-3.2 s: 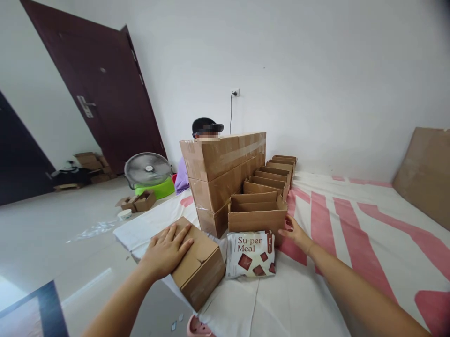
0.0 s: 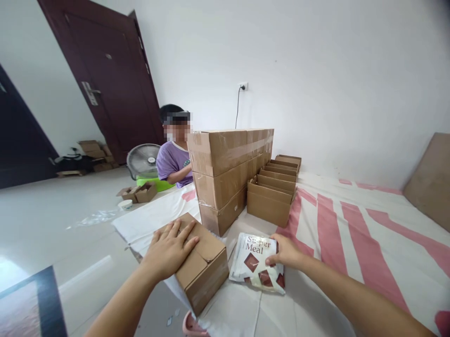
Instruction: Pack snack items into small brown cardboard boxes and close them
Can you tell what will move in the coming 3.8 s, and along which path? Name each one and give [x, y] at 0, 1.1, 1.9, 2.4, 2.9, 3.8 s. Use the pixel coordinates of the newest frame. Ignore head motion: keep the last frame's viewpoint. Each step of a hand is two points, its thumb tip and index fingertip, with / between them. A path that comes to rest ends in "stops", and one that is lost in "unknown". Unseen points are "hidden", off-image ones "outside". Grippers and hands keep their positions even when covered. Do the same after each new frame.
closed small brown cardboard box: [199, 263] [250, 290] outside outside outside outside
white Super Meal snack pouch: [258, 263] [272, 219] stops
green-handled cutting tool: hidden hidden hidden outside outside [349, 302]
left hand: [195, 236]/[192, 221] [248, 255]/[237, 236] [303, 304]/[305, 290] [285, 292]/[293, 273] [289, 295]/[293, 272] [292, 296]/[296, 269]
right hand: [266, 265]/[267, 244] [293, 231]/[287, 214] outside/[343, 323] outside outside [349, 306]/[319, 286]

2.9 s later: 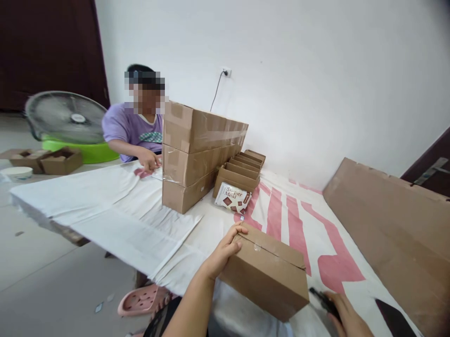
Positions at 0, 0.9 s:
green-handled cutting tool: [326, 303] [278, 243]
right hand: [331, 298]/[324, 283] [278, 247]/[262, 239]

